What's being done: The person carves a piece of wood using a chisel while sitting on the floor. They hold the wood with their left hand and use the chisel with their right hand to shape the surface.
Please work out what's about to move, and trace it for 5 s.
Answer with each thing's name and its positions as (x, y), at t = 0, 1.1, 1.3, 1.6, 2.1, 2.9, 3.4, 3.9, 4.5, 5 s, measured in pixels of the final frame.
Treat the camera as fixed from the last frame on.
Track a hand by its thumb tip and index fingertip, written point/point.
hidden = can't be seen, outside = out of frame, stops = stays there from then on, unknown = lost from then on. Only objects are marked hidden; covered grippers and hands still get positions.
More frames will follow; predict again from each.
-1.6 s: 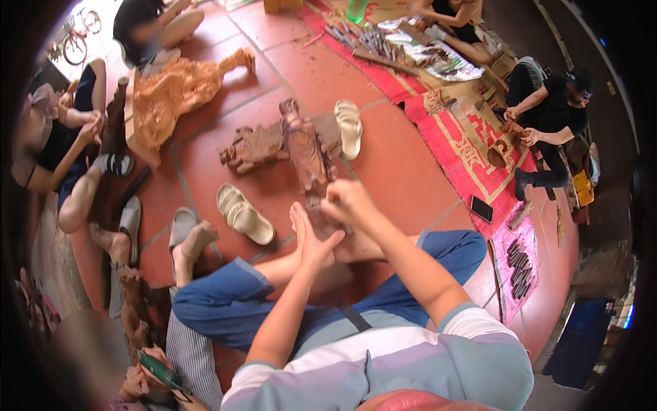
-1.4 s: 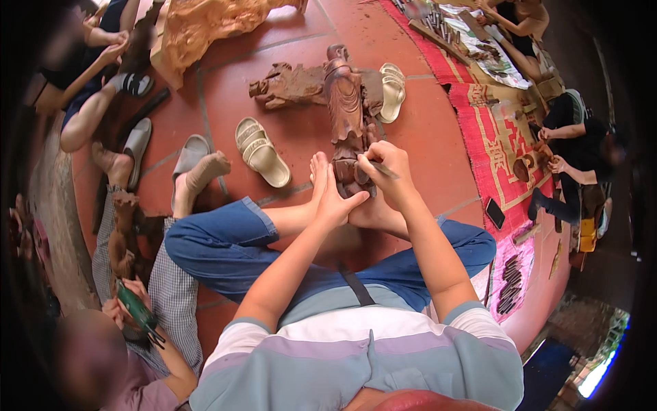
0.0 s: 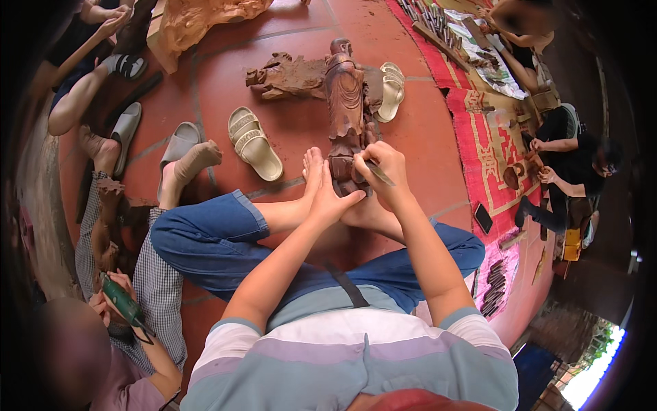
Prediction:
carved dark wooden statue: (347, 110) (349, 110) (349, 110) (348, 109) (347, 110) (344, 117) (329, 117) (337, 119) (297, 190) (356, 214)
flat metal chisel: (377, 172) (372, 145) (377, 149) (374, 145) (382, 149) (419, 198) (368, 215) (363, 215) (369, 192) (414, 188)
right hand: (359, 157)/(368, 160) (358, 152)/(361, 147) (360, 149)/(361, 145) (359, 150)/(359, 147) (364, 151)/(362, 145) (412, 183)/(404, 191) (369, 202)/(360, 189) (369, 199)/(355, 189) (361, 191)/(351, 188) (408, 183)/(396, 184)

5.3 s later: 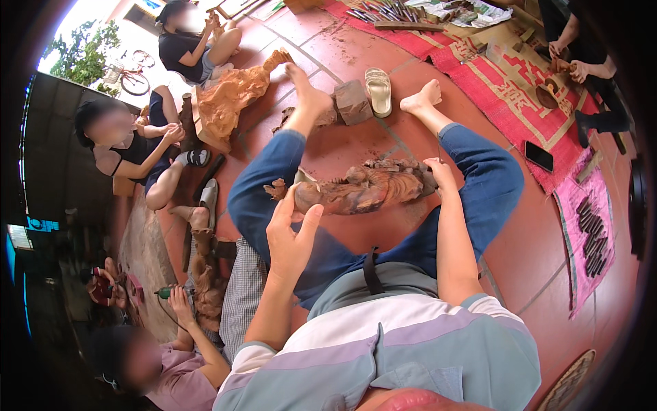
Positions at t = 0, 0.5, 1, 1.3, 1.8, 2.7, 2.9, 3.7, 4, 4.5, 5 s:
carved dark wooden statue: (364, 189) (360, 191) (368, 182) (369, 177) (351, 175) (350, 181) (355, 187) (341, 191) (346, 181) (347, 184) (338, 184)
flat metal chisel: (437, 157) (437, 155) (443, 150) (446, 146) (447, 157) (404, 155) (520, 127) (435, 124) (445, 132) (433, 123) (481, 114)
left hand: (318, 208)/(299, 184) (303, 208)/(287, 186) (291, 203)/(290, 190) (288, 184)/(290, 177) (291, 195)/(297, 197) (291, 199)/(297, 196) (291, 206)/(294, 197) (294, 218)/(290, 203) (287, 200)/(285, 187) (289, 204)/(287, 195) (289, 205)/(280, 195)
right hand: (426, 159)/(423, 163) (430, 159)/(423, 161) (442, 151)/(434, 158) (443, 151)/(435, 155) (450, 137)/(429, 141) (401, 140)/(401, 167) (513, 106)/(497, 125) (441, 152)/(435, 160) (436, 138)/(428, 148) (426, 131)/(424, 140) (482, 102)/(465, 103)

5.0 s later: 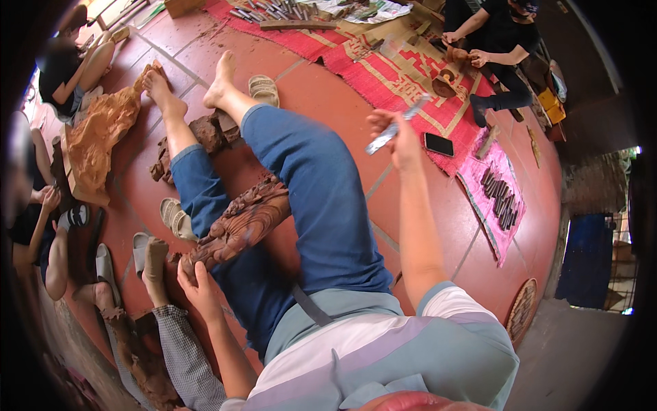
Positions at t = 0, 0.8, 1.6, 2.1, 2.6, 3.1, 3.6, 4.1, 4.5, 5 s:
carved dark wooden statue: (242, 224) (232, 231) (232, 231) (244, 231) (258, 230) (251, 227) (245, 227) stops
flat metal chisel: (397, 124) (302, 200) (282, 198) (320, 196) (325, 208) (312, 201) (298, 207) (297, 204) (300, 194) (302, 194)
left hand: (197, 265)/(182, 255) (300, 269)/(252, 238) (302, 251)/(257, 218) (191, 244)/(185, 233) (201, 243)/(204, 242) (189, 239)/(195, 238) (305, 260)/(257, 231) (310, 255)/(266, 223) (309, 249)/(265, 216) (312, 250)/(274, 210)
right hand: (400, 112)/(378, 113) (279, 204)/(273, 202) (261, 210)/(260, 208) (295, 196)/(291, 187) (302, 211)/(303, 209) (289, 207)/(289, 204) (270, 221)/(270, 217) (274, 216)/(275, 212) (274, 208)/(275, 204) (281, 203)/(282, 199)

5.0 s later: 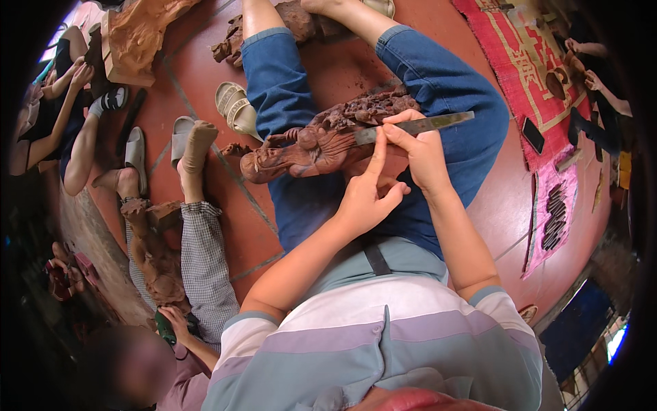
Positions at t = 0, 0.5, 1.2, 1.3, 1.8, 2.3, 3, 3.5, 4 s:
flat metal chisel: (414, 126) (415, 134) (403, 135) (419, 128) (404, 136) (427, 131) (414, 97) (393, 106) (426, 114)
left hand: (397, 191)/(370, 131) (396, 192)/(356, 140) (396, 192)/(356, 142) (399, 192)/(372, 136) (400, 191)/(358, 139) (399, 195)/(369, 135) (402, 185)/(364, 126) (403, 187)/(357, 133) (402, 193)/(372, 132)
right hand: (385, 128)/(386, 122) (372, 138)/(374, 133) (372, 134)/(373, 130) (386, 131)/(387, 127) (373, 135)/(375, 131) (385, 131)/(389, 129) (375, 116)/(378, 114) (366, 120)/(367, 119) (387, 120)/(389, 120)

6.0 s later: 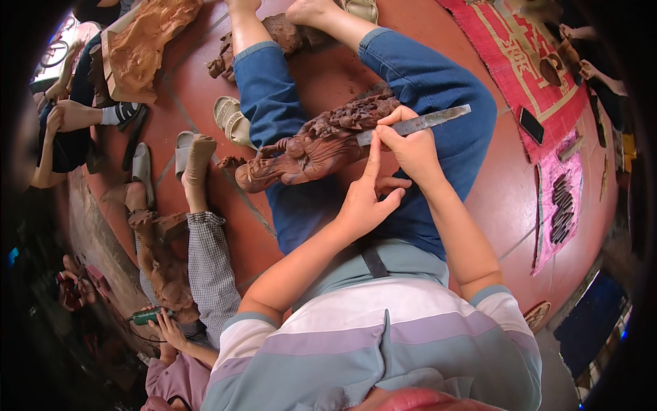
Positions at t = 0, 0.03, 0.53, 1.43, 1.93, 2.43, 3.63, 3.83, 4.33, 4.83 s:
flat metal chisel: (414, 124) (414, 124) (394, 128) (395, 134) (390, 128) (388, 118) (369, 115) (370, 118) (390, 113) (397, 134)
left hand: (397, 194)/(363, 135) (398, 195)/(365, 134) (396, 195)/(350, 145) (381, 202)/(344, 147) (382, 196)/(335, 145) (383, 200)/(344, 145) (384, 197)/(332, 149) (381, 197)/(324, 149) (386, 197)/(344, 140) (385, 206)/(344, 151)
right hand: (377, 129)/(378, 128) (379, 128)/(380, 128) (361, 135)/(361, 132) (356, 138)/(359, 134) (348, 136)/(352, 133) (348, 131)/(349, 130) (338, 133)/(338, 131) (335, 136)/(336, 134) (351, 125)/(355, 124) (358, 139)/(361, 138)

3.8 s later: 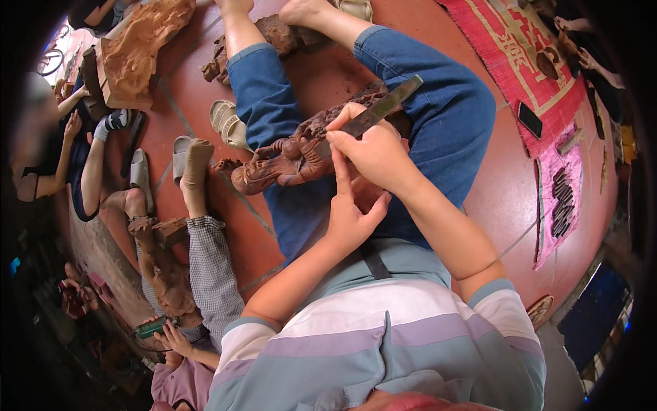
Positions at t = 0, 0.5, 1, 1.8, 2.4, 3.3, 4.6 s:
flat metal chisel: (370, 116) (389, 111) (397, 132) (385, 134) (393, 129) (405, 154) (390, 138)
left hand: (382, 196)/(324, 148) (387, 196)/(343, 138) (386, 205)/(343, 150) (385, 191)/(335, 148) (388, 193)/(348, 141) (383, 209)/(353, 152) (388, 198)/(345, 148)
right hand: (334, 135)/(335, 133) (350, 124)/(354, 122) (357, 137)/(361, 136) (348, 138)/(351, 135) (352, 134)/(355, 130) (376, 150)/(373, 143) (355, 143)/(352, 139)

